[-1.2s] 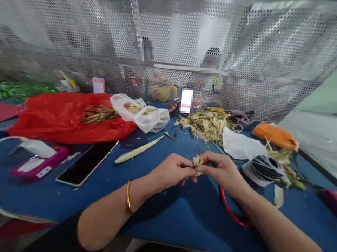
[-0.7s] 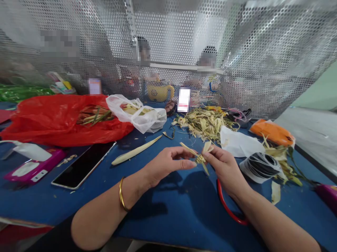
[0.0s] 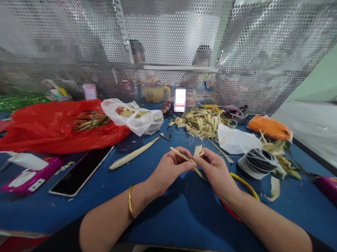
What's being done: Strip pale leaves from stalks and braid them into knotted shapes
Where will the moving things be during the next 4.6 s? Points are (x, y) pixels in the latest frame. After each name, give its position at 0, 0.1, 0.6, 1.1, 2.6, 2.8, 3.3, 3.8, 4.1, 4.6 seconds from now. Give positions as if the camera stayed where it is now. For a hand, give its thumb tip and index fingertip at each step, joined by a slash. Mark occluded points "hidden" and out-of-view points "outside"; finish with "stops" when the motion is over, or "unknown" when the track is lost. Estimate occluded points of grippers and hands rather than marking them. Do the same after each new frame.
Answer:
pale knotted leaf piece: (193, 162) (193, 163) (189, 165) (187, 167) (185, 166) (188, 163) (182, 163) (189, 163) (186, 165) (185, 165)
left hand: (198, 163)/(191, 158) (197, 163)/(191, 158) (196, 163)/(189, 159) (194, 165)/(188, 161) (193, 161)/(192, 168) (193, 164)/(193, 168) (187, 160)/(187, 165) (193, 164)/(195, 168) (192, 166)/(191, 171) (193, 161)/(190, 168)
right hand: (193, 155)/(197, 161) (193, 155)/(197, 161) (192, 158)/(195, 164) (195, 162)/(189, 165) (197, 161)/(193, 166) (193, 159)/(200, 171) (194, 164)/(184, 157) (191, 158)/(197, 169) (190, 161)/(194, 173) (194, 161)/(188, 162)

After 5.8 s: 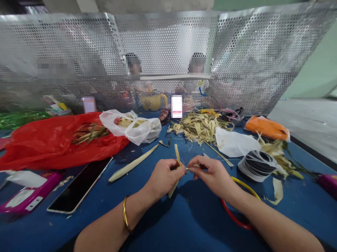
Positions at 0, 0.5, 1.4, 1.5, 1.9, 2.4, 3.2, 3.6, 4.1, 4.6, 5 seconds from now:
pale knotted leaf piece: (183, 169) (183, 167) (185, 166) (184, 166) (186, 171) (184, 172) (164, 151) (154, 145) (157, 147) (162, 152) (169, 155)
thin tying wire: hidden hidden hidden hidden hidden hidden (184, 168) (177, 167) (174, 153) (181, 154) (184, 153)
left hand: (188, 168)/(186, 176) (187, 164)/(185, 172) (187, 165)/(188, 170) (187, 165)/(188, 170) (192, 172)/(191, 177) (191, 170)/(193, 172) (169, 146)/(172, 147) (160, 139)/(162, 139) (161, 141)/(165, 141) (169, 147)/(170, 148) (175, 151)/(177, 152)
right hand: (189, 169)/(189, 171) (190, 166)/(189, 166) (190, 161)/(194, 175) (189, 161)/(196, 175) (190, 165)/(200, 178) (188, 163)/(193, 178) (188, 169)/(187, 170) (174, 162)/(170, 160) (172, 155)/(174, 158) (183, 156)/(184, 156) (186, 152)/(187, 157)

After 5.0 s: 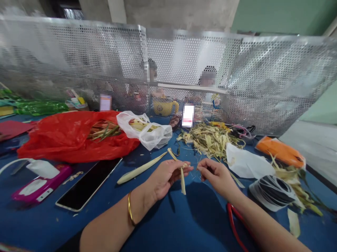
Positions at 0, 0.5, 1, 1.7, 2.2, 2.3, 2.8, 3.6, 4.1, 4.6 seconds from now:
pale knotted leaf piece: (181, 167) (189, 175) (191, 181) (189, 180) (190, 182) (192, 183) (193, 182) (197, 182) (186, 166) (200, 186)
thin tying wire: (196, 167) (193, 175) (196, 177) (193, 178) hidden hidden hidden hidden hidden (200, 177)
left hand: (188, 164)/(189, 165) (192, 174)/(195, 175) (193, 177)/(196, 182) (195, 176)/(194, 182) (197, 180)/(195, 185) (199, 180)/(197, 185) (201, 183)/(197, 187) (204, 183)/(200, 187) (189, 168)/(188, 169) (204, 188)/(200, 184)
right hand: (198, 166)/(199, 172) (195, 173)/(197, 178) (198, 170)/(199, 175) (195, 175)/(196, 180) (194, 180)/(196, 186) (195, 180)/(199, 186) (195, 180)/(202, 186) (197, 177)/(200, 179) (191, 176)/(193, 187) (198, 172)/(204, 178)

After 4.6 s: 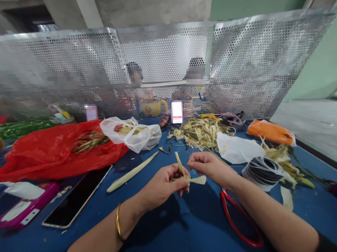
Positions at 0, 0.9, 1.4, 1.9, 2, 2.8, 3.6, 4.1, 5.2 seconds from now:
pale knotted leaf piece: (188, 179) (176, 171) (182, 167) (174, 166) (176, 170) (172, 160) (174, 163) (185, 173) (176, 162)
thin tying wire: (189, 170) hidden hidden hidden hidden (184, 158) (182, 163) hidden hidden
left hand: (191, 180)/(188, 177) (181, 174)/(181, 177) (185, 167)/(185, 165) (179, 168)/(179, 169) (182, 174)/(181, 174) (177, 162)/(176, 161) (178, 164)/(176, 162) (187, 175)/(183, 173) (180, 163)/(178, 162)
right hand: (186, 166)/(193, 171) (180, 177)/(183, 185) (186, 161)/(189, 163) (177, 174)/(180, 181) (179, 174)/(183, 182) (183, 173)/(184, 181) (183, 173)/(184, 182) (182, 172)/(187, 179) (179, 168)/(184, 177)

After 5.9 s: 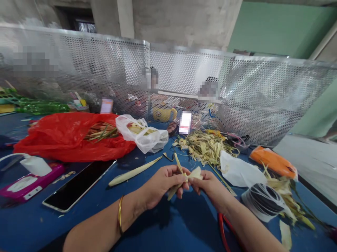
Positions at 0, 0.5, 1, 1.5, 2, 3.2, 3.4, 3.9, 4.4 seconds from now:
pale knotted leaf piece: (186, 178) (180, 176) (187, 181) (179, 172) (188, 188) (179, 171) (181, 175) (182, 175) (182, 177)
left hand: (189, 177)/(189, 177) (185, 176)/(183, 176) (191, 183)/(189, 180) (184, 174)/(183, 175) (192, 190)/(188, 187) (181, 169)/(184, 170) (186, 174)/(187, 175) stops
right hand: (188, 178)/(191, 187) (185, 178)/(190, 189) (190, 177)/(192, 184) (184, 181)/(188, 194) (190, 182)/(194, 189) (188, 172)/(188, 173) (181, 180)/(179, 180) (186, 180)/(188, 185) (183, 179)/(183, 184)

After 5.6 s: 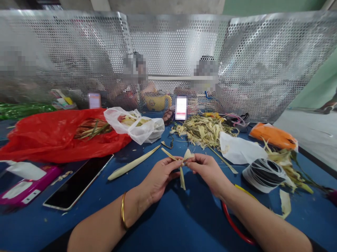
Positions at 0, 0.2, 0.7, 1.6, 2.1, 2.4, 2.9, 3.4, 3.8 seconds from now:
pale knotted leaf piece: (182, 163) (181, 163) (182, 163) (178, 166) (177, 170) (178, 172) (179, 173) (175, 168) (175, 166)
scissors with red and yellow handles: (229, 194) (229, 194) (229, 194) (229, 194) (229, 194) (229, 194) (229, 194) (229, 188) (227, 185)
left hand: (184, 161)/(184, 160) (184, 162)/(184, 162) (184, 161)/(185, 160) (184, 163)/(182, 170) (182, 167)/(181, 171) (183, 169)/(180, 172) (186, 169)/(184, 176) (181, 166)/(177, 171) (180, 163)/(177, 169)
right hand: (185, 164)/(185, 165) (187, 161)/(190, 166) (182, 166)/(183, 170) (190, 163)/(191, 167) (185, 169)/(178, 163) (183, 168)/(181, 171) (189, 167)/(188, 174) (231, 190)/(232, 184) (244, 206)/(230, 181)

